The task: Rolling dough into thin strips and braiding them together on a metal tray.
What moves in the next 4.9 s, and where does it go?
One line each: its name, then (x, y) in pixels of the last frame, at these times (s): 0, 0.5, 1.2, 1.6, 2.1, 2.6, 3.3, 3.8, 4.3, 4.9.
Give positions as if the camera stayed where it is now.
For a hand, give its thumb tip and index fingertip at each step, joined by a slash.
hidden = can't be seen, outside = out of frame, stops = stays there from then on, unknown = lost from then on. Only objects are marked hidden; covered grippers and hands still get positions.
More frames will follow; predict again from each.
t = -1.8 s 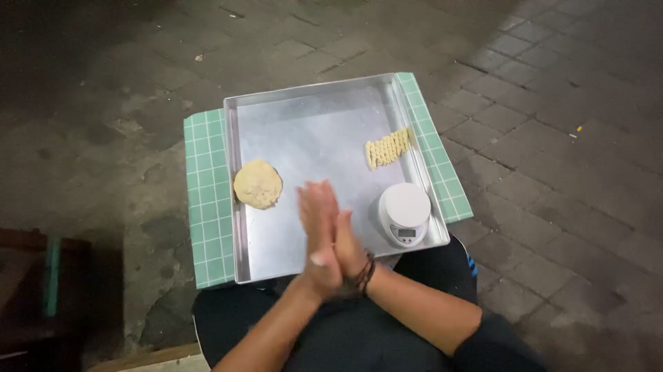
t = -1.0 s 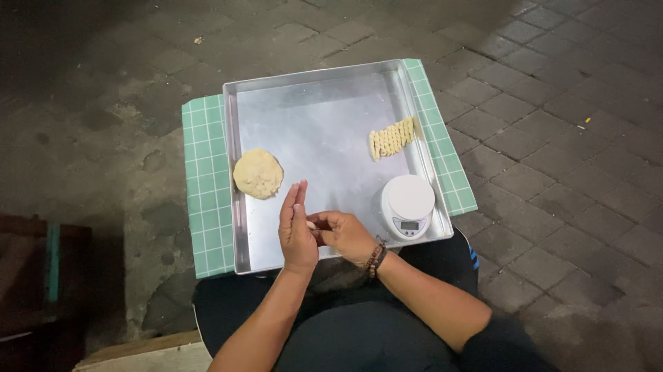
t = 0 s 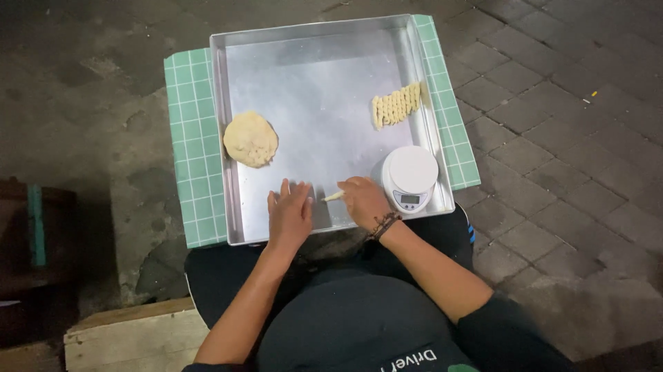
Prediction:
thin dough strip: (335, 196) (335, 197) (330, 191) (332, 190) (330, 190) (325, 182) (318, 171) (321, 190) (320, 182) (319, 171)
left hand: (308, 201)/(310, 187) (320, 198)/(324, 188) (313, 206)/(314, 196) (316, 200)/(315, 195) (328, 218)/(329, 194) (321, 207)/(318, 178) (305, 178)/(311, 173) (305, 193)/(309, 187) (313, 217)/(317, 190) (310, 174)/(312, 148)
right hand: (341, 193)/(340, 187) (341, 200)/(340, 194) (349, 196)/(342, 183) (351, 199)/(349, 193) (329, 215)/(325, 191) (312, 206)/(319, 170) (332, 172)/(329, 171) (334, 189)/(336, 192) (313, 211)/(320, 188) (307, 175)/(324, 145)

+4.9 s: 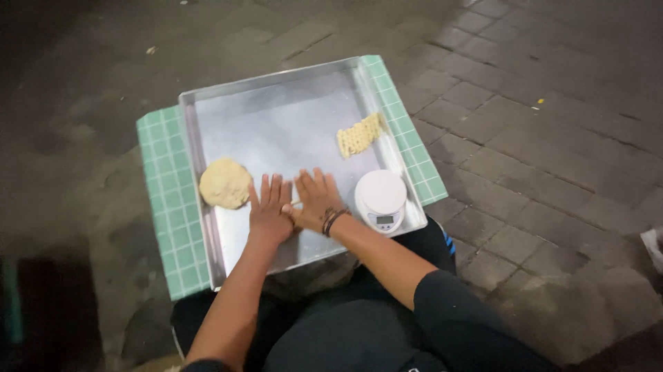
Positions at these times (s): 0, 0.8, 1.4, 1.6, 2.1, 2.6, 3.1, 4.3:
thin dough strip: (295, 205) (299, 215) (294, 208) (292, 206) (288, 200) (301, 195) (308, 222) (288, 198)
left hand: (287, 209)/(286, 184) (288, 220)/(283, 213) (296, 252)/(293, 220) (295, 248)/(290, 214) (283, 209)/(275, 182) (285, 206)/(284, 202) (289, 232)/(288, 232) (284, 204)/(274, 178)
right hand: (284, 210)/(297, 180) (309, 213)/(312, 211) (293, 242)/(295, 218) (286, 239)/(296, 211) (282, 202)/(291, 173) (316, 197)/(314, 192) (324, 219)/(321, 216) (283, 197)/(291, 171)

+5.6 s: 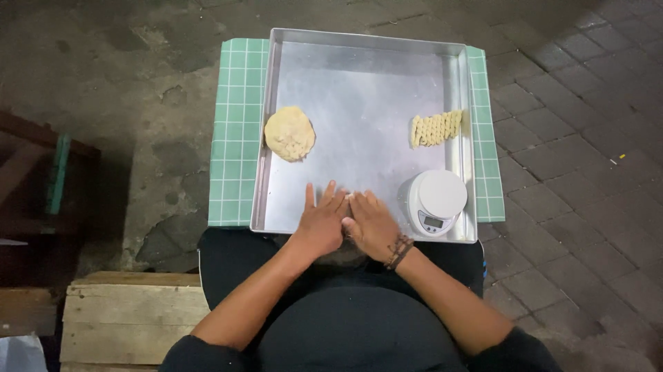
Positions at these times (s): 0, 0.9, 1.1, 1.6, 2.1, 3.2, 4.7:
thin dough strip: (349, 195) (350, 172) (349, 172) (349, 197) (346, 191) (355, 172) (360, 171)
left hand: (340, 226)/(346, 199) (338, 184)/(333, 166) (329, 174)/(330, 169) (328, 200)/(326, 195) (341, 223)/(344, 194) (331, 173)/(334, 164) (361, 192)/(351, 153)
right hand: (342, 220)/(349, 199) (356, 180)/(363, 160) (364, 177)/(366, 175) (371, 201)/(366, 198) (338, 216)/(350, 192) (373, 181)/(373, 177) (352, 178)/(373, 152)

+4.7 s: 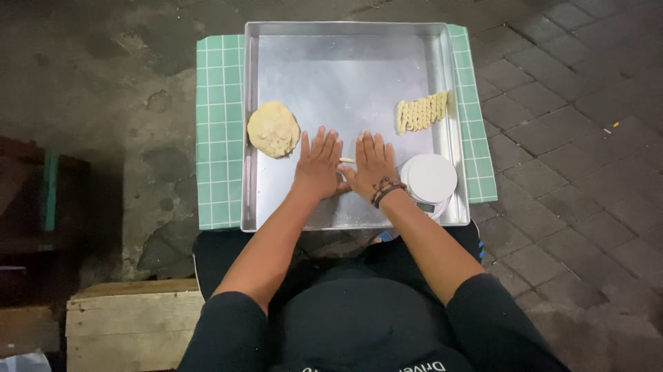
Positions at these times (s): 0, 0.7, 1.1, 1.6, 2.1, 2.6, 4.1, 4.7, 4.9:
thin dough strip: (348, 160) (341, 179) (340, 181) (339, 165) (342, 162) (343, 185) (340, 169) (336, 183) (339, 180)
left hand: (350, 182)/(337, 143) (322, 180)/(319, 176) (326, 197)/(329, 179) (334, 182)/(336, 152) (321, 167)/(321, 161) (316, 191)/(318, 180) (315, 169)/(312, 162) (317, 201)/(320, 182) (329, 211)/(336, 183)
right hand: (341, 167)/(360, 140) (353, 179)/(354, 179) (349, 196)/(349, 181) (333, 180)/(344, 155) (356, 168)/(360, 160) (365, 190)/(363, 181) (361, 172)/(364, 170) (343, 203)/(349, 185) (329, 206)/(342, 181)

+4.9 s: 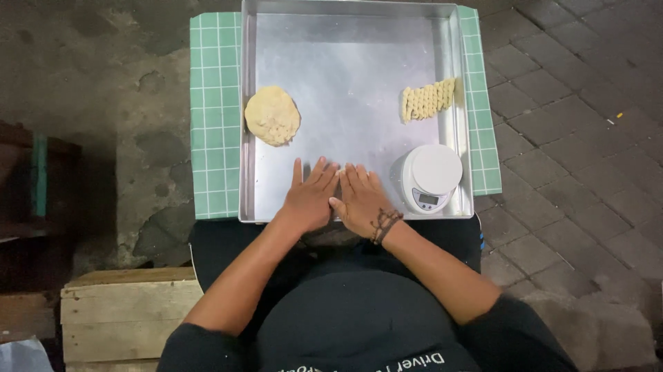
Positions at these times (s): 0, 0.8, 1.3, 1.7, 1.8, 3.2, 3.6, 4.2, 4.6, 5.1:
thin dough strip: (340, 172) (342, 151) (338, 173) (340, 182) (336, 181) (340, 155) (338, 176) (338, 176) (341, 165) (344, 152)
left hand: (329, 203)/(337, 174) (318, 165)/(319, 149) (311, 176)/(312, 167) (310, 187)/(313, 173) (312, 189)/(315, 175) (312, 160)/(311, 155) (309, 175)/(305, 174) (324, 194)/(328, 179) (339, 191)/(337, 160) (334, 170)/(324, 137)
right hand: (329, 198)/(343, 172) (355, 160)/(362, 143) (360, 174)/(360, 174) (368, 186)/(364, 172) (345, 203)/(347, 182) (359, 161)/(360, 154) (362, 176)/(362, 175) (328, 208)/(340, 180) (328, 188)/(343, 157) (359, 158)/(363, 134)

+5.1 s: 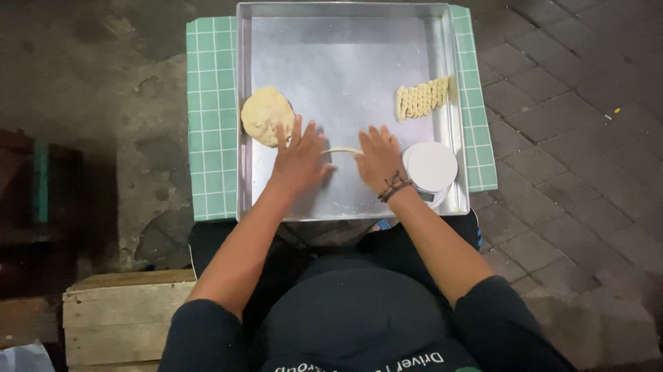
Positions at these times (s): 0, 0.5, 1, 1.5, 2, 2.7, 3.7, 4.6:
thin dough strip: (341, 150) (336, 172) (340, 175) (343, 155) (340, 151) (339, 176) (338, 151) (339, 153)
left hand: (332, 168)/(321, 135) (308, 174)/(306, 171) (331, 193)/(333, 177) (341, 174)/(338, 141) (322, 167)/(315, 148) (305, 181)/(305, 174) (343, 174)/(333, 131) (305, 160)/(305, 155)
right hand: (356, 156)/(360, 133) (361, 172)/(363, 170) (346, 198)/(346, 181) (335, 168)/(351, 142) (359, 164)/(363, 148) (370, 177)/(367, 172) (333, 155)/(348, 126) (369, 159)/(368, 157)

